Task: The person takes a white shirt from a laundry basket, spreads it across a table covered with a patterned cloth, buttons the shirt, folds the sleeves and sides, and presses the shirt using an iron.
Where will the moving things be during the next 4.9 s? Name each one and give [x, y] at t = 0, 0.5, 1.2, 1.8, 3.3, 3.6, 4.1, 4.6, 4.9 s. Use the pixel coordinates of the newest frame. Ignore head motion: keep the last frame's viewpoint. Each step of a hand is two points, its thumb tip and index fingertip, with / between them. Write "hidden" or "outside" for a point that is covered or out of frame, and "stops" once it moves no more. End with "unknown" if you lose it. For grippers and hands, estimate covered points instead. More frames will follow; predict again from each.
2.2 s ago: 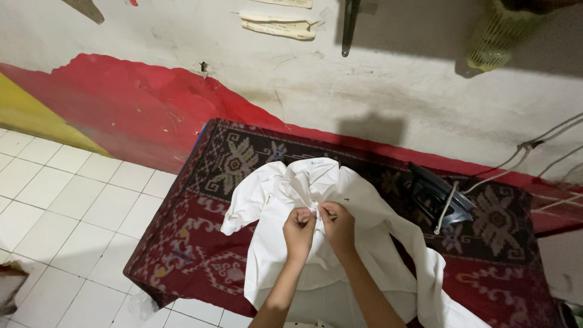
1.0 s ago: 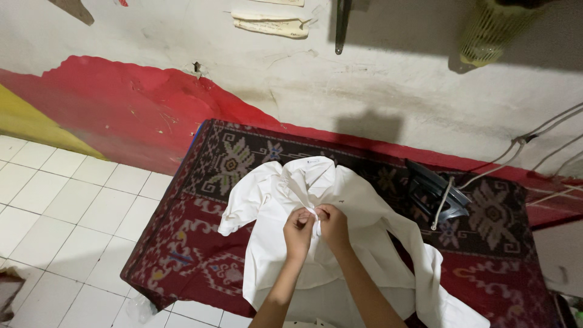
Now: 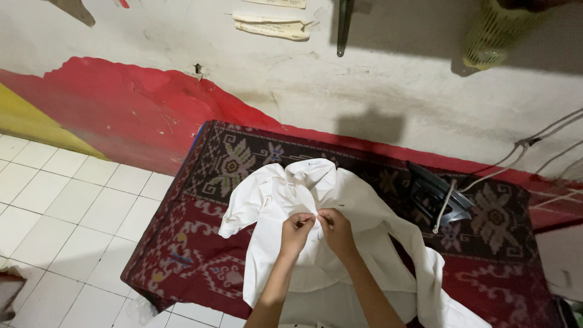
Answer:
left hand: [313, 219]/[313, 217] [293, 213]/[296, 214] [307, 217]/[297, 223] [303, 214]/[307, 216] [315, 213]/[310, 203] [316, 215]/[312, 205] [312, 213]/[313, 209] [316, 213]/[302, 209] [318, 214]/[308, 214]
right hand: [319, 217]/[320, 213] [326, 225]/[325, 219] [315, 226]/[318, 229] [315, 232]/[311, 230] [317, 205]/[321, 202] [317, 204]/[322, 203] [320, 208]/[321, 205] [315, 211]/[318, 208] [320, 211]/[322, 209]

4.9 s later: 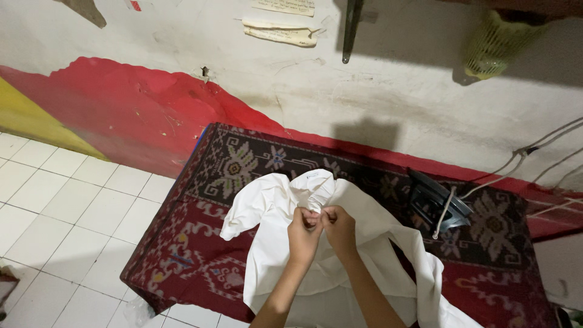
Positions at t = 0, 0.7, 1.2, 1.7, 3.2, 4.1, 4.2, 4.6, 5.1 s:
left hand: [321, 216]/[311, 216] [314, 220]/[301, 219] [321, 230]/[306, 227] [313, 235]/[299, 233] [290, 223]/[287, 218] [306, 226]/[297, 233] [311, 226]/[304, 234] stops
right hand: [323, 213]/[325, 211] [323, 221]/[324, 216] [329, 227]/[325, 229] [321, 220]/[319, 206] [322, 219]/[332, 217] [323, 221]/[329, 218] [321, 225]/[327, 221] stops

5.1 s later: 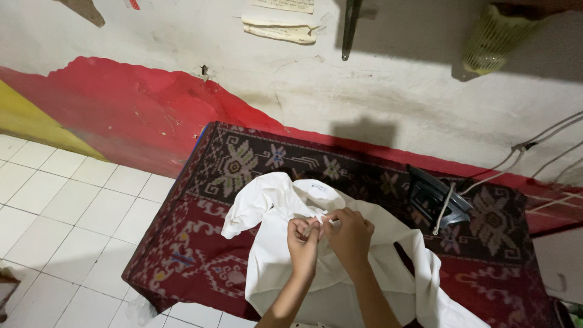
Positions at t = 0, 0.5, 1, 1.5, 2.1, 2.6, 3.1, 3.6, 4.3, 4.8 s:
white long-sleeved shirt: [325, 256] [325, 254] [324, 255] [325, 257] [330, 258] [329, 255] [327, 252] [322, 235] [304, 214] [321, 218]
left hand: [316, 225]/[308, 227] [318, 225]/[309, 223] [318, 219]/[310, 219] [321, 221]/[312, 220] [327, 231]/[316, 232] [314, 236]/[307, 228] [278, 208]/[270, 172] [239, 180]/[232, 180] [248, 232]/[238, 218] [271, 249]/[264, 244]
right hand: [325, 221]/[330, 220] [324, 222]/[329, 218] [324, 223]/[327, 219] [327, 221]/[330, 216] [333, 227]/[336, 225] [350, 226]/[352, 224] [390, 219]/[395, 208] [382, 171]/[392, 172] [358, 253]/[384, 252] [406, 232]/[410, 228]

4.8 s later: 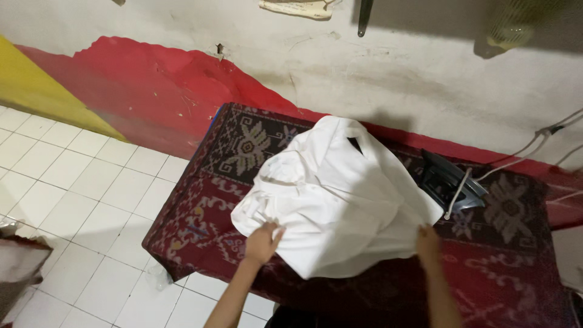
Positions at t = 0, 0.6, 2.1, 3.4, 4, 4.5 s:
white long-sleeved shirt: [332, 202] [369, 219] [355, 235] [338, 226] [350, 224] [345, 226]
dark electric iron: [449, 184] [449, 184] [449, 184] [449, 184] [489, 217] [566, 240]
left hand: [281, 230]/[275, 225] [285, 254]/[283, 256] [241, 230]/[237, 234] [270, 167]/[266, 164] [363, 225]/[363, 216] [408, 249]/[405, 233]
right hand: [419, 220]/[424, 216] [417, 254]/[438, 263] [444, 294]/[457, 293] [425, 186]/[438, 182] [478, 236]/[493, 224] [558, 255]/[564, 249]

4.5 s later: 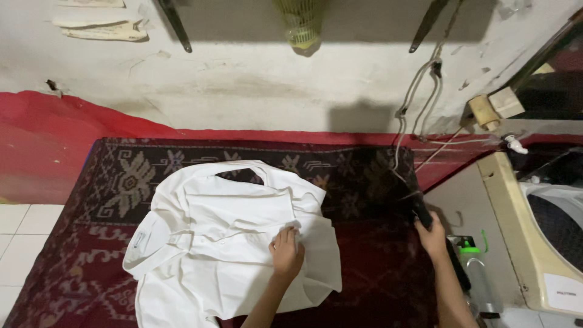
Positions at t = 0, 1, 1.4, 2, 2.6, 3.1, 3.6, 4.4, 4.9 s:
white long-sleeved shirt: [235, 239] [235, 239] [244, 242] [238, 234] [236, 245] [247, 233] [252, 217] [245, 224] [238, 223]
dark electric iron: [410, 202] [416, 212] stops
left hand: [300, 246]/[295, 231] [260, 239]/[258, 227] [176, 212]/[165, 200] [184, 198]/[174, 181] [178, 185]/[179, 185] [170, 169]/[168, 161] [186, 164]/[177, 151] [157, 218]/[155, 217] [142, 254]/[139, 262]
right hand: [415, 216]/[419, 209] [373, 236]/[378, 231] [318, 194]/[322, 183] [278, 174]/[284, 166] [298, 197]/[302, 184] [322, 167]/[323, 165] [313, 148]/[323, 146] [304, 181]/[312, 182] [326, 245]/[336, 247]

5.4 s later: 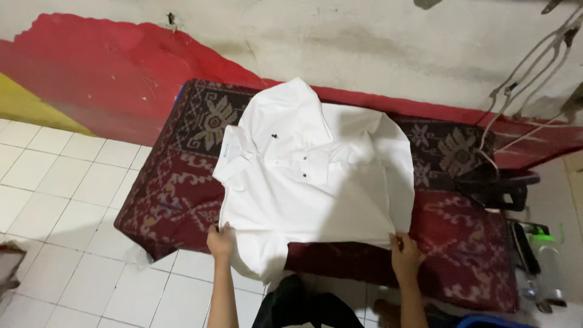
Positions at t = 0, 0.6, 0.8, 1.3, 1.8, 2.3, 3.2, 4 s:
white long-sleeved shirt: [312, 175] [311, 185] [311, 183] [315, 189] [310, 196] [307, 193] [308, 184] [309, 186]
left hand: [227, 222]/[222, 225] [214, 250]/[218, 247] [253, 277]/[247, 262] [256, 250]/[270, 244] [290, 286]/[287, 261] [266, 323]/[262, 309] [220, 231]/[216, 229] [222, 197]/[216, 199]
right hand: [389, 234]/[393, 235] [386, 253]/[384, 252] [383, 255]/[382, 256] [321, 270]/[315, 267] [307, 269]/[294, 255] [287, 306]/[279, 288] [383, 243]/[389, 243] [391, 214]/[397, 217]

